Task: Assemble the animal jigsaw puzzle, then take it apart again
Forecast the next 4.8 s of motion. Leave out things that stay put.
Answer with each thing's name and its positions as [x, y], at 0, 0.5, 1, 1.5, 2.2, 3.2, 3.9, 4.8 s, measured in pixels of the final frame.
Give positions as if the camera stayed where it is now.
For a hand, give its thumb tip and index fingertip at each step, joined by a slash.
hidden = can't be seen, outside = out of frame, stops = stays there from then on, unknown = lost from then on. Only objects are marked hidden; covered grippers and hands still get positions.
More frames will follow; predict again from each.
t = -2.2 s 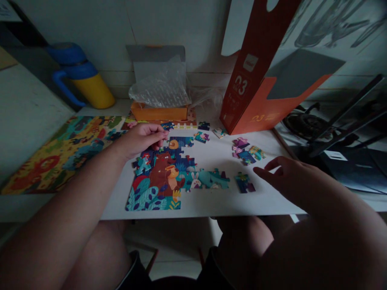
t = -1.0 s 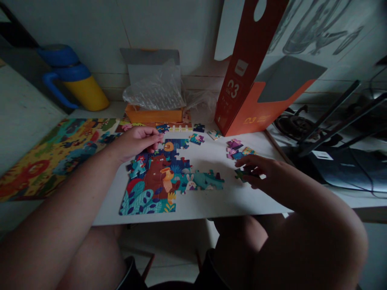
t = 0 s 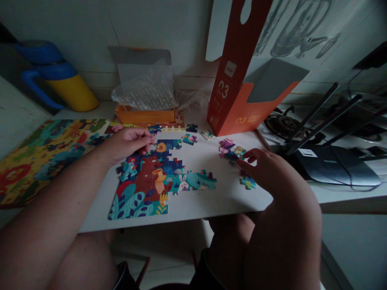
dark blue corner puzzle piece: [232, 156] [233, 157] [255, 156] [248, 162] stops
teal puzzle piece with yellow leaves: [240, 151] [240, 151] [240, 151] [239, 151] [235, 147] [198, 167] [193, 181] [171, 203]
right hand: [240, 161]/[244, 162] [232, 162]/[239, 163] [262, 158]/[263, 159] [239, 154]/[245, 150] [236, 149]/[242, 146] [201, 171]/[196, 161] [202, 175]/[199, 175] [182, 196]/[178, 200]

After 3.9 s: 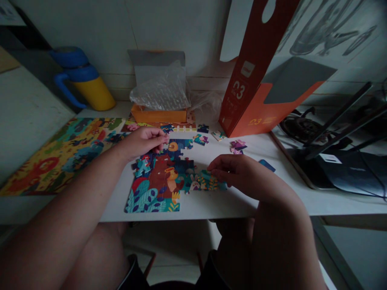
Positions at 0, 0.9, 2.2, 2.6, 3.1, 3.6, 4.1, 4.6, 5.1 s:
teal puzzle piece with yellow leaves: [207, 180] [186, 200] [244, 169] [245, 171] [241, 175] [242, 184] [239, 201] [244, 176] [244, 166]
right hand: [215, 175]/[211, 175] [194, 194]/[190, 198] [245, 162]/[244, 165] [248, 163]/[246, 167] [246, 171]/[242, 171] [246, 179]/[244, 180] [243, 192]/[240, 194] [249, 172]/[247, 173] [249, 159]/[247, 160]

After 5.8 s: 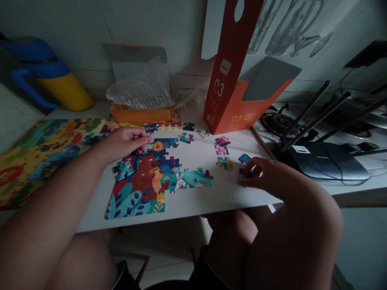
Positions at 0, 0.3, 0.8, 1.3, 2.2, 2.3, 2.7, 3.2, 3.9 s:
purple and teal puzzle piece with green patch: [246, 173] [245, 174] [244, 173] [218, 176] [215, 178] stops
teal puzzle piece with yellow leaves: [225, 164] [225, 164] [225, 164] [225, 164] [225, 164] [224, 160] [224, 160] [223, 170] [221, 194]
right hand: [241, 182]/[246, 175] [240, 182]/[246, 174] [237, 183]/[241, 172] [218, 186]/[215, 173] [227, 161]/[228, 156] [225, 163]/[227, 157] [227, 166]/[233, 162] [231, 170]/[233, 170] [227, 190]/[227, 186]

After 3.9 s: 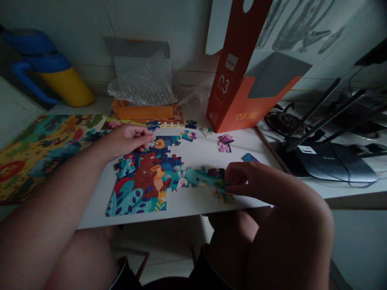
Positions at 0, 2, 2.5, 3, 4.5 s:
left hand: [155, 139]/[150, 143] [131, 175]/[117, 162] [125, 176]/[117, 162] [142, 161]/[132, 162] unknown

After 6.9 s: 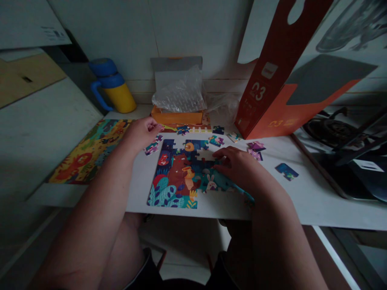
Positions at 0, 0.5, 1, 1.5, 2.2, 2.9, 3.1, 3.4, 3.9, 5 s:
pink and teal puzzle piece: [157, 140] [152, 139] [151, 137] [185, 146] [207, 147] [245, 164] [243, 165] [240, 163] [233, 165] [231, 166]
left hand: [163, 128]/[158, 132] [154, 149]/[149, 141] [158, 147]/[152, 139] [182, 149]/[184, 143] [193, 153]/[200, 144] [182, 144]/[180, 144] stops
right hand: [217, 165]/[214, 157] [217, 165]/[213, 158] [216, 164]/[213, 158] [226, 151]/[219, 151] [215, 155]/[214, 151] [248, 162]/[249, 162] [247, 163]/[247, 163] [242, 162]/[244, 163] [237, 164]/[238, 164] [233, 168]/[233, 165]

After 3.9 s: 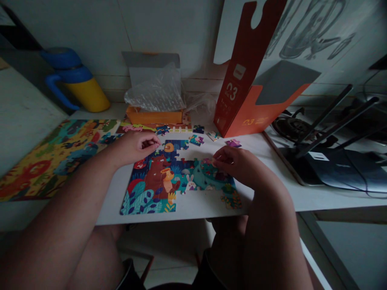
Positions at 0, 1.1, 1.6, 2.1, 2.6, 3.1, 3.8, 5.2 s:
pink and purple puzzle piece: [126, 152] [126, 152] [126, 152] [126, 150] [144, 152] [168, 154] [212, 151] [206, 157]
left hand: [161, 146]/[159, 147] [160, 147]/[159, 147] [136, 142]/[130, 137] [131, 157]/[119, 155] unknown
right hand: [215, 163]/[216, 163] [212, 168]/[212, 164] [208, 164]/[211, 166] [207, 164]/[211, 165] [221, 152]/[220, 155] [199, 159]/[197, 158] [215, 153]/[216, 152] [208, 159]/[207, 160]

